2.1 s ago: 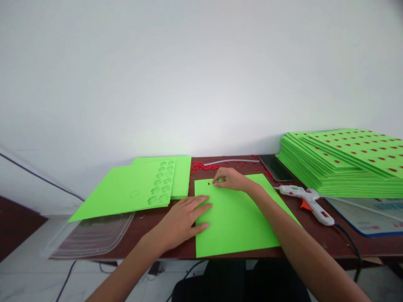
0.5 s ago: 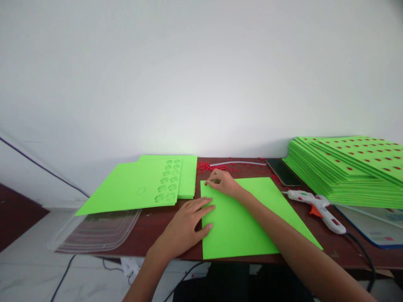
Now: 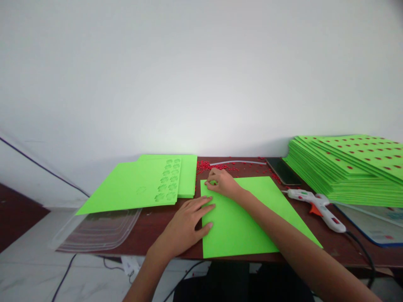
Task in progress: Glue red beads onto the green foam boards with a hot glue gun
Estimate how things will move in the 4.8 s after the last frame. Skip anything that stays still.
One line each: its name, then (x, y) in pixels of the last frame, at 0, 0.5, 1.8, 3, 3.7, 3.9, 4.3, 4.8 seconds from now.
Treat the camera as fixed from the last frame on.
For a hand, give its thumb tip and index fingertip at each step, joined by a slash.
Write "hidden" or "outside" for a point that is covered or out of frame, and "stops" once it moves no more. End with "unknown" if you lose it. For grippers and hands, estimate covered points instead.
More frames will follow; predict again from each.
green foam sheet: (247, 215) (247, 215) (247, 215) (247, 215) (244, 230) (251, 228) (247, 223) (246, 224)
white hot glue gun: (317, 202) (317, 202) (317, 202) (320, 203) (295, 182) (277, 176) (276, 183) (272, 185)
right hand: (208, 184)/(208, 185) (209, 185)/(209, 187) (209, 186)/(208, 187) (312, 208)/(320, 207) (283, 191)/(282, 193) (271, 183)/(275, 190) (270, 190)/(269, 193) (266, 193)/(267, 196)

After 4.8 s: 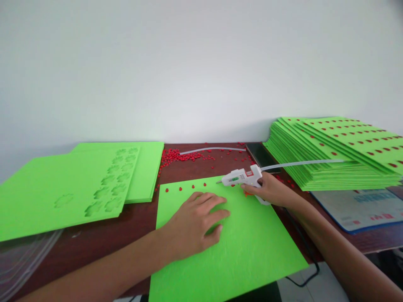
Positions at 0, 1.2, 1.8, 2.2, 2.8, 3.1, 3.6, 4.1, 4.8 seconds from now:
green foam sheet: (215, 232) (214, 234) (211, 234) (211, 235) (211, 235) (206, 238) stops
white hot glue gun: (249, 178) (255, 175) (257, 176) (257, 176) (259, 175) (260, 173) (269, 175) stops
left hand: (221, 226)/(230, 216) (220, 227)/(228, 219) (219, 226)/(225, 221) (219, 225)/(225, 220) (219, 225)/(224, 220) (218, 224)/(222, 221) stops
right hand: (242, 187)/(243, 190) (245, 184)/(244, 186) (248, 186)/(253, 192) (249, 185)/(250, 188) (249, 185)/(253, 191) (249, 181)/(254, 188) (258, 184)/(267, 190) stops

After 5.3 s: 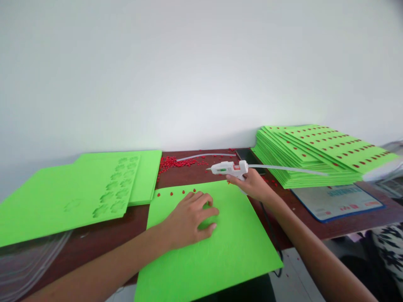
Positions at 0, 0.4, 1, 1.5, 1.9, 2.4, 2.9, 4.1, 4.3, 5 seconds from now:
white hot glue gun: (236, 170) (261, 182) (280, 187) (284, 192) (285, 192) (286, 190) (282, 188) (272, 188) stops
left hand: (214, 225)/(217, 215) (215, 232)/(219, 223) stops
right hand: (228, 177)/(228, 177) (250, 186)/(249, 189) (269, 193)/(270, 197) (273, 196)/(274, 201) (274, 198)/(277, 203) (275, 196)/(280, 200) (274, 196)/(276, 194) (261, 194)/(262, 196) (261, 194)/(262, 195) (263, 195)/(267, 197)

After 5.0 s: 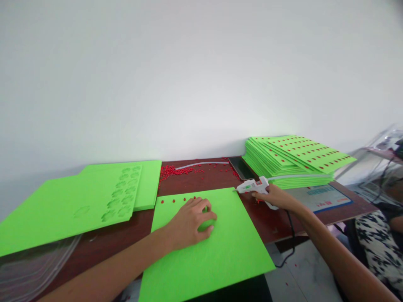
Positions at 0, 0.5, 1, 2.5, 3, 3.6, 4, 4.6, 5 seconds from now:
green foam sheet: (199, 240) (199, 240) (199, 240) (199, 240) (199, 240) (199, 240) (204, 254) (193, 257) (190, 263)
white hot glue gun: (259, 187) (266, 190) (274, 190) (273, 198) stops
red bead: hidden hidden hidden hidden hidden (207, 180) (208, 171) (229, 209) (231, 212)
left hand: (211, 227)/(216, 221) (211, 230)/(216, 220) (211, 232)/(215, 221) (209, 227)/(214, 220) (208, 228)/(213, 221) (211, 232)/(217, 223) (214, 248)/(217, 234) (211, 262)/(226, 244) (207, 268)/(223, 249)
right hand: (252, 195)/(256, 198) (257, 194)/(272, 205) (267, 191)/(283, 206) (243, 179)/(235, 177) (211, 173)/(206, 174) (211, 179)/(206, 180) (211, 173)/(207, 172) (231, 208)/(230, 210) (235, 215)/(230, 212)

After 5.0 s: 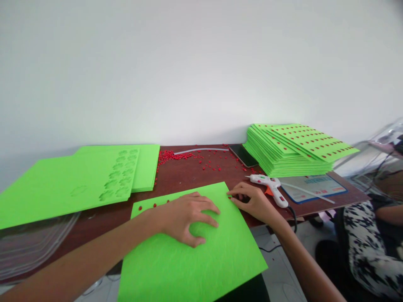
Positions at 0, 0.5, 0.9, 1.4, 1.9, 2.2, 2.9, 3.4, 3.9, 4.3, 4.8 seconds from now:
red bead: (229, 196) (229, 201) (230, 201) (225, 191) (224, 191) stops
red bead: hidden hidden hidden hidden hidden hidden hidden hidden hidden (218, 170) (226, 195)
right hand: (232, 199)/(228, 196) (231, 203)/(228, 199) (232, 204)/(230, 202) (227, 192)/(226, 191) (229, 189)/(226, 190) (228, 191)/(226, 193) (228, 191)/(225, 194) (229, 192)/(226, 194) (231, 185)/(226, 184) (220, 170)/(218, 172) (230, 196)/(227, 196)

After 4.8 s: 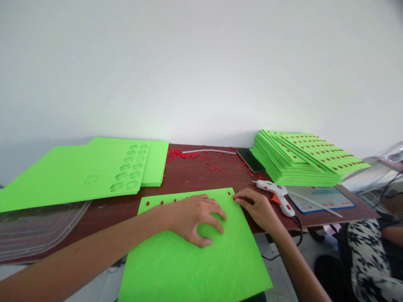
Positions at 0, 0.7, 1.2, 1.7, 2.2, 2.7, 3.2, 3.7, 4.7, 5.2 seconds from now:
red bead: (234, 198) (232, 199) (220, 194) stops
red bead: hidden hidden hidden hidden hidden hidden hidden hidden (210, 171) (225, 199)
left hand: (210, 247)/(222, 236) (210, 247)/(222, 236) (210, 247)/(222, 235) (210, 246)/(223, 236) (210, 246)/(223, 235) (210, 245)/(223, 235) (210, 245)/(223, 234) (212, 238)/(228, 231) stops
right hand: (238, 200)/(234, 199) (232, 199)/(230, 197) (223, 195)/(220, 191) (226, 196)/(221, 195) (225, 198)/(221, 198) (225, 197)/(221, 196) (224, 197)/(220, 196) (226, 194)/(223, 195) (211, 169)/(210, 170) (228, 200)/(226, 202)

